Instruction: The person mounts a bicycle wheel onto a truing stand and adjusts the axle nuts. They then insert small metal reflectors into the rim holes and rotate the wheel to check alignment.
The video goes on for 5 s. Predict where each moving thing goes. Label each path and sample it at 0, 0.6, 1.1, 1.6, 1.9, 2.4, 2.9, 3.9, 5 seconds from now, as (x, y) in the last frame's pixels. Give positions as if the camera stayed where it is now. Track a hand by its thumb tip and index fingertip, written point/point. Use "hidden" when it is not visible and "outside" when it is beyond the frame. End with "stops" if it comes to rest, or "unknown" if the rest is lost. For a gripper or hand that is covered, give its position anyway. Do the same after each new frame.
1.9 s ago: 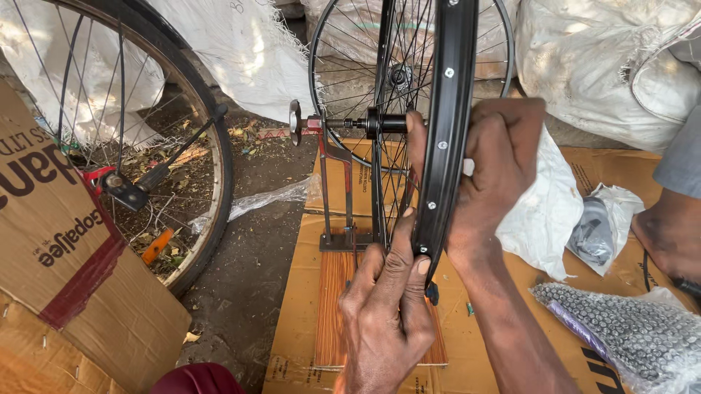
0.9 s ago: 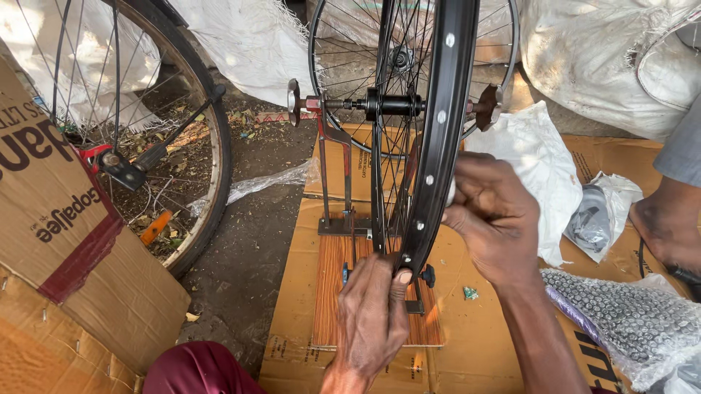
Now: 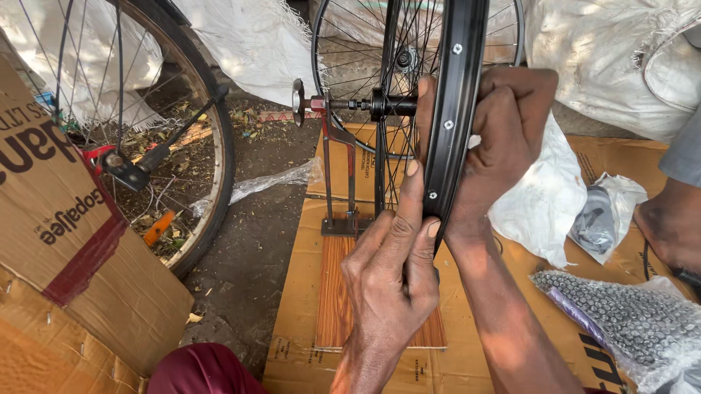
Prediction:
round silver spoke wrench: (472, 141) (425, 128) (417, 119) (444, 140) (462, 153) (418, 146) (420, 132) (426, 100) (427, 111)
left hand: (429, 221)/(410, 164) (423, 228)/(408, 176) (425, 221)/(395, 179) (416, 251)/(411, 232) (415, 251)/(412, 237) (421, 236)/(411, 239) (433, 208)/(415, 218) (426, 228)/(409, 226) (430, 224)/(415, 237)
right hand: (416, 89)/(469, 132) (400, 140)/(444, 156) (424, 152)/(426, 124) (438, 150)/(451, 142) (444, 173)/(476, 130) (467, 120)/(431, 111) (405, 106)/(467, 93) (412, 100)/(449, 99) (458, 126)/(478, 94)

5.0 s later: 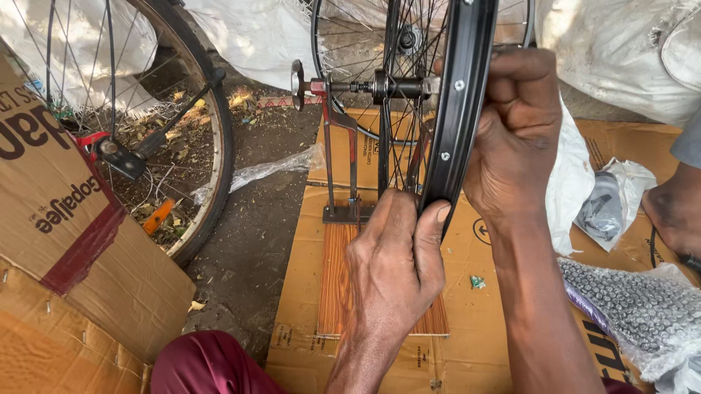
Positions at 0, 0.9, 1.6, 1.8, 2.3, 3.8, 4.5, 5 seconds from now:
round silver spoke wrench: (434, 86) hidden (430, 98) (432, 98) (492, 77) (437, 72) (435, 89) (431, 107)
left hand: (436, 208)/(420, 221) (439, 211)/(425, 229) (434, 216)/(424, 233) (436, 217)/(426, 227) (452, 176)/(430, 184) (433, 223)/(416, 250) (433, 225)/(414, 249) (431, 212)/(419, 241)
right hand: (467, 102)/(489, 67) (402, 87)/(409, 57) (437, 96)/(459, 83) (477, 103)/(479, 94) (481, 102)/(497, 65) (403, 79)/(412, 61) (442, 96)/(458, 80) (440, 100)/(471, 99)

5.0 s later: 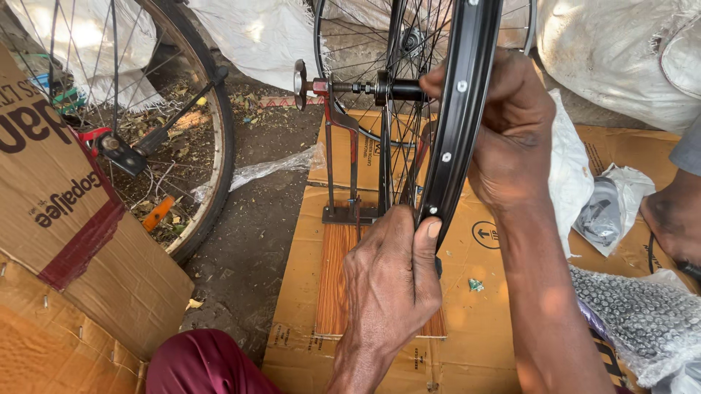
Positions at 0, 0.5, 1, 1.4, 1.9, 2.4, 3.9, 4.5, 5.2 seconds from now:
round silver spoke wrench: (431, 108) (426, 126) (489, 87) (441, 55) (444, 71) (436, 83) hidden hidden (433, 123)
left hand: (430, 213)/(418, 241) (419, 238)/(414, 242) (431, 215)/(416, 235) (432, 218)/(413, 239) (432, 223)/(411, 244) (431, 224)/(411, 244) (428, 218)/(425, 210) (428, 219)/(425, 215) (426, 227)/(421, 229)
right hand: (441, 102)/(471, 101) (483, 117)/(437, 95) (414, 52)/(478, 76) (458, 73)/(482, 63) (422, 106)/(420, 74) (477, 92)/(477, 79) (446, 93)/(442, 67) (464, 102)/(478, 104) (423, 117)/(449, 79)

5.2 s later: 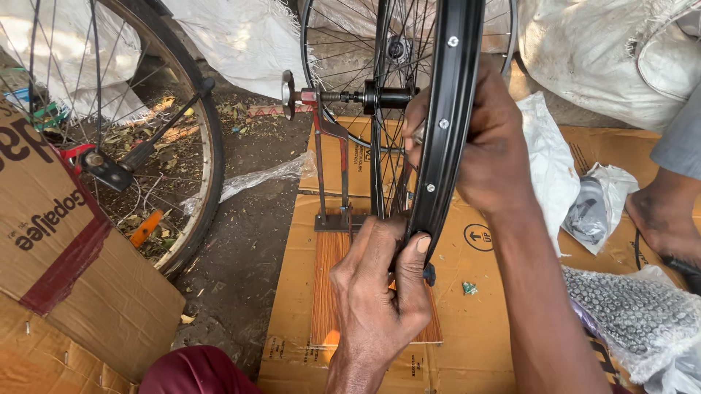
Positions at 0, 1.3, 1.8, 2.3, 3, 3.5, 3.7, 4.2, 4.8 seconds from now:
round silver spoke wrench: (419, 132) hidden hidden hidden (486, 96) (445, 108) (427, 114) (430, 97) (469, 125)
left hand: (416, 235)/(412, 237) (421, 215)/(417, 209) (428, 220)/(423, 218) (429, 221)/(421, 228) (434, 184)/(407, 166) (426, 221)/(423, 216) (432, 218)/(423, 224) (431, 221)/(418, 229) (442, 186)/(417, 158)
right hand: (409, 127)/(433, 90) (419, 114)/(423, 65) (439, 122)/(433, 71) (426, 94)/(475, 97) (461, 116)/(495, 76) (478, 81)/(424, 89) (398, 129)/(444, 95) (447, 114)/(478, 110) (444, 143)/(477, 97)

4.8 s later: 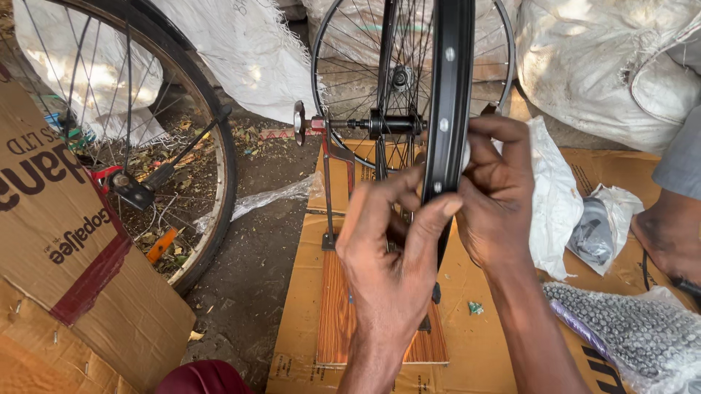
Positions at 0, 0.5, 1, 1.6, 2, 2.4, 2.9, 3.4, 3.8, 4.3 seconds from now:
round silver spoke wrench: (466, 153) (422, 134) (426, 119) (472, 133) (416, 168) hidden hidden hidden hidden (469, 125)
left hand: (441, 209)/(418, 183) (423, 246)/(419, 229) (423, 245)/(422, 233) (434, 224)/(414, 204) (422, 256)/(415, 233) (420, 255)/(417, 242) (421, 256)/(421, 257) (423, 235)/(394, 200) (416, 264)/(406, 226) (418, 252)/(409, 214)
right hand: (443, 168)/(472, 128) (441, 119)/(426, 112) (424, 142)/(464, 140) (458, 161)/(486, 130) (458, 159)/(420, 141) (398, 155)/(456, 166) (418, 179)/(452, 181) (468, 113)/(454, 95) (435, 144)/(442, 126) (467, 134)/(468, 124)

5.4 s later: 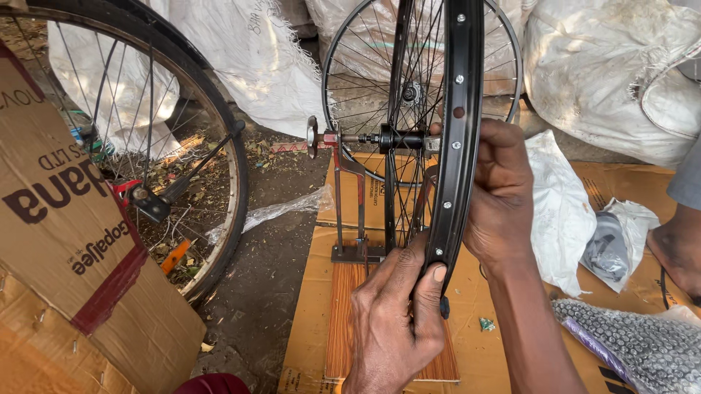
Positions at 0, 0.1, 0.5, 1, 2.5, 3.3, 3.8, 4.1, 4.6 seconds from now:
round silver spoke wrench: (434, 144) (432, 144) (437, 133) hidden hidden hidden hidden (427, 177) hidden
left hand: (430, 263)/(430, 233) (430, 263)/(431, 234) (431, 267)/(433, 237) (429, 264)/(427, 233) (424, 267)/(423, 259) (427, 265)/(427, 258) (430, 269)/(426, 270) (429, 269)/(419, 276) (433, 255)/(411, 231)
right hand: (439, 161)/(463, 126) (427, 166)/(464, 140) (433, 169)/(480, 161) (425, 164)/(456, 161) (410, 192)/(457, 194) (466, 137)/(434, 139) (413, 184)/(470, 176) (406, 183)/(451, 198) (434, 195)/(436, 166)

